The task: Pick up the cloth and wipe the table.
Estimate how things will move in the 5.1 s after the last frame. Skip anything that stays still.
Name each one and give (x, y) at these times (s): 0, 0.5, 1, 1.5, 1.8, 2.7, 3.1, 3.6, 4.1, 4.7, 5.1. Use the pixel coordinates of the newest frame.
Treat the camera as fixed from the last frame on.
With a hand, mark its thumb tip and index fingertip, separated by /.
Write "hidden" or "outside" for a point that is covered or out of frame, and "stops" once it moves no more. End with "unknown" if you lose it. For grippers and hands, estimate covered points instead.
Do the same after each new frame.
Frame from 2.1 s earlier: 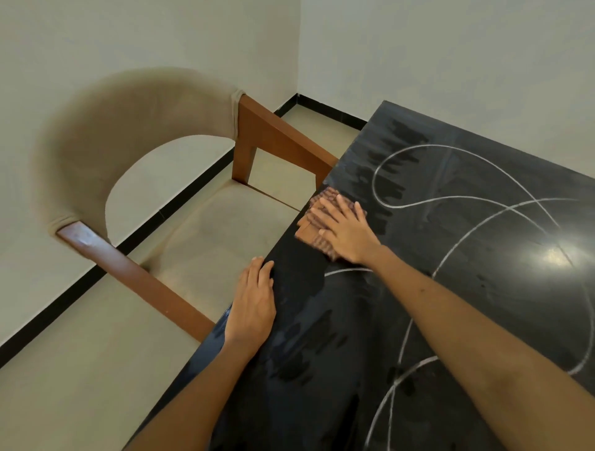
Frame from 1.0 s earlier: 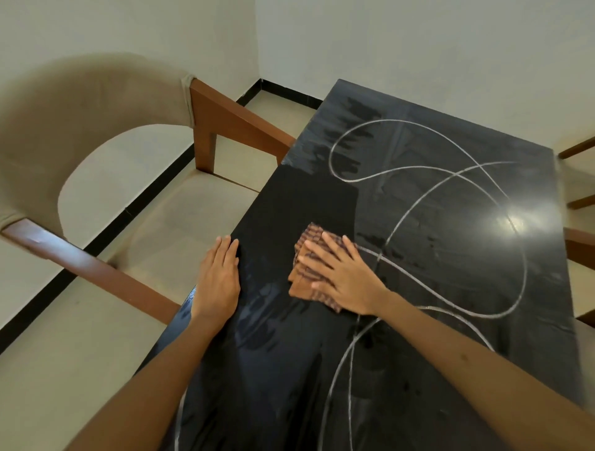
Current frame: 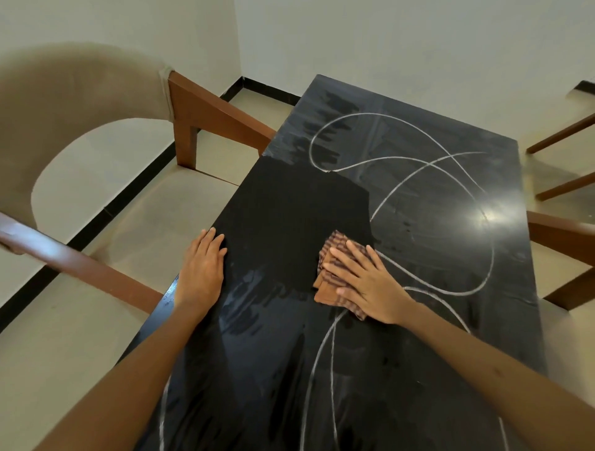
brown checkered cloth: (344, 273) (361, 202) (337, 296) (213, 253) (164, 333) outside outside (244, 305) outside (276, 359) (265, 436)
left hand: (221, 249)/(216, 237) (219, 251)/(216, 238) (204, 284)/(202, 270) (125, 379)/(127, 362) (134, 402)/(126, 382) outside outside outside outside stops
right hand: (339, 286)/(325, 264) (354, 209)/(351, 189) (335, 309)/(324, 283) (200, 263)/(195, 238) (151, 356)/(136, 327) outside outside (233, 317)/(226, 286) outside/(155, 447) (265, 377)/(254, 339) outside/(245, 421)

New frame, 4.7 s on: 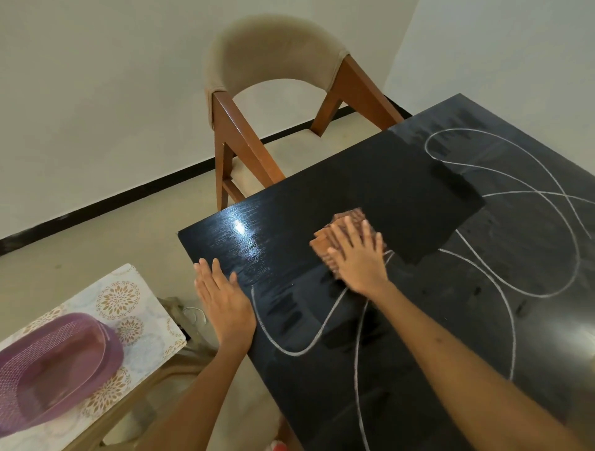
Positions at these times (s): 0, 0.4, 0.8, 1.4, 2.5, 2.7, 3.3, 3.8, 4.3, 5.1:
brown checkered cloth: (344, 242) (318, 277) (388, 248) (234, 267) (369, 298) (344, 320) (366, 345) (344, 422) (422, 393) outside
left hand: (230, 275)/(212, 262) (228, 275)/(211, 262) (227, 275)/(209, 263) (171, 297)/(160, 283) (227, 353)/(213, 335) (233, 360)/(219, 342) (258, 369)/(244, 348) (272, 383)/(247, 363) (290, 420)/(257, 400) (324, 438)/(285, 416)
right hand: (332, 248)/(335, 223) (315, 288)/(309, 262) (375, 252)/(381, 230) (214, 281)/(220, 250) (362, 309)/(363, 280) (323, 335)/(330, 298) (358, 360)/(357, 324) outside/(318, 404) (414, 405)/(412, 364) outside

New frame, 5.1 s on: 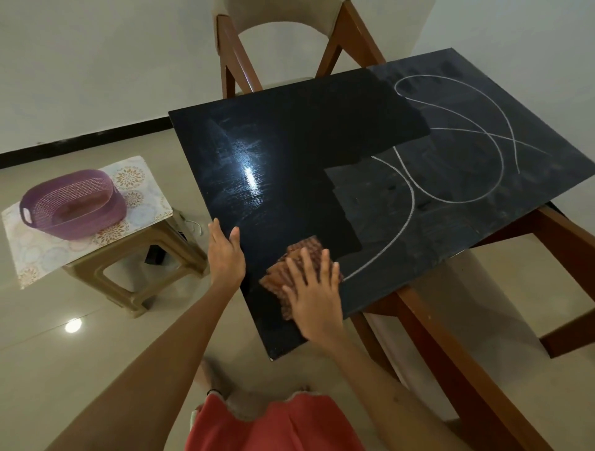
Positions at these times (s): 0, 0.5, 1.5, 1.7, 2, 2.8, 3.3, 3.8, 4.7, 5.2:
brown checkered cloth: (297, 274) (297, 289) (335, 187) (326, 171) (356, 162) (365, 187) (391, 185) (402, 199) (420, 224) (407, 251)
left hand: (233, 227)/(214, 218) (229, 247)/(210, 238) (311, 195)/(293, 187) (317, 184)/(304, 178) (326, 177)/(313, 172) (350, 175)/(340, 166) (366, 190)/(354, 180) (364, 193)/(347, 185) (378, 204)/(362, 192) (389, 205)/(374, 192)
right hand: (288, 285)/(291, 260) (280, 304)/(289, 276) (323, 192)/(329, 173) (314, 177)/(319, 157) (350, 166)/(350, 150) (357, 194)/(355, 175) (379, 191)/(381, 172) (395, 205)/(395, 187) (413, 230)/(413, 211) (395, 260)/(396, 238)

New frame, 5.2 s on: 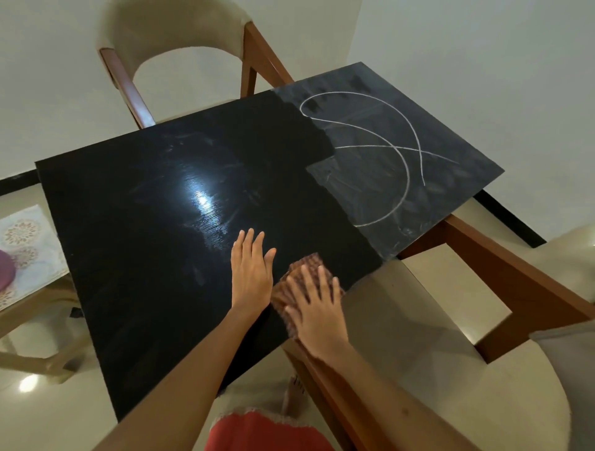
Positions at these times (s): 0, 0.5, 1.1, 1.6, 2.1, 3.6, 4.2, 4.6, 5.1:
brown checkered cloth: (303, 292) (351, 260) (312, 169) (351, 164) (346, 198) (403, 237) (411, 318) (456, 325) (533, 340)
left hand: (270, 248)/(259, 233) (289, 228)/(278, 215) (303, 200)/(295, 188) (305, 204)/(296, 193) (337, 210)/(329, 197) (370, 227)/(359, 212) (398, 278)/(383, 253) (438, 301)/(421, 262) (526, 316)/(485, 275)
right hand: (290, 305)/(293, 278) (347, 270)/(345, 247) (304, 176)/(301, 161) (342, 165)/(342, 151) (340, 205)/(335, 188) (393, 244)/(401, 222) (427, 305)/(415, 299) (462, 311)/(459, 310) (548, 328)/(543, 324)

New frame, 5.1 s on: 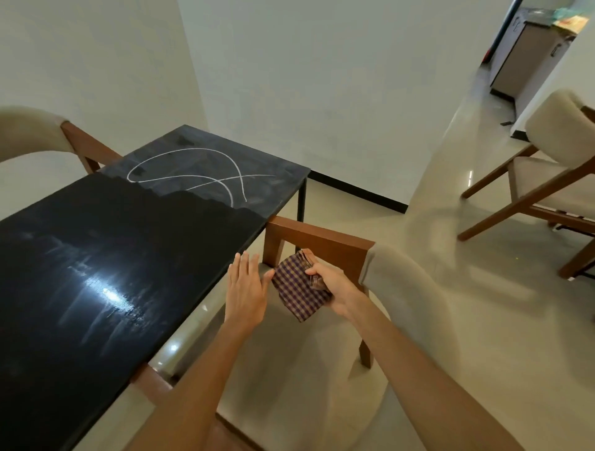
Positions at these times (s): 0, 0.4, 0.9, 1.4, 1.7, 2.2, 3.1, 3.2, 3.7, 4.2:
brown checkered cloth: (302, 285) (327, 282) (326, 279) (327, 242) (326, 218) (308, 187) (255, 142) (249, 139) (217, 141) (169, 150)
left hand: (271, 269)/(255, 252) (299, 269)/(277, 254) (296, 272)/(271, 261) (302, 238)/(277, 236) (305, 217)/(281, 220) (286, 184)/(282, 192) (249, 146)/(240, 151) (242, 143)/(235, 149) (210, 148)/(207, 153) (169, 159)/(162, 162)
right hand: (304, 271)/(306, 269) (337, 261)/(331, 266) (321, 263)/(318, 265) (334, 233)/(324, 232) (329, 208)/(321, 211) (307, 173)/(301, 180) (254, 131)/(246, 129) (250, 127)/(241, 125) (221, 132)/(209, 133) (169, 143)/(159, 140)

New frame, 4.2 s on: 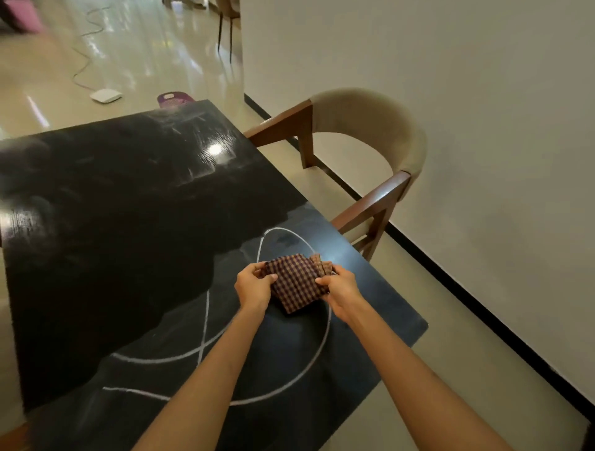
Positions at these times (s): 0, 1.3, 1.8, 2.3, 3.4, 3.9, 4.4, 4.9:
brown checkered cloth: (297, 281) (271, 235) (310, 211) (277, 250) (307, 258) (325, 259) (323, 273) (345, 279)
left hand: (274, 277)/(268, 266) (250, 273)/(243, 263) (246, 274)/(241, 263) (245, 276)/(241, 262) (246, 273)/(240, 263) (248, 271)/(241, 261) (250, 278)/(243, 268) (260, 318)/(249, 306)
right hand: (316, 283)/(315, 265) (257, 249)/(250, 233) (301, 215)/(301, 201) (265, 267)/(257, 250) (294, 273)/(288, 253) (308, 270)/(305, 250) (309, 289)/(302, 268) (328, 293)/(324, 270)

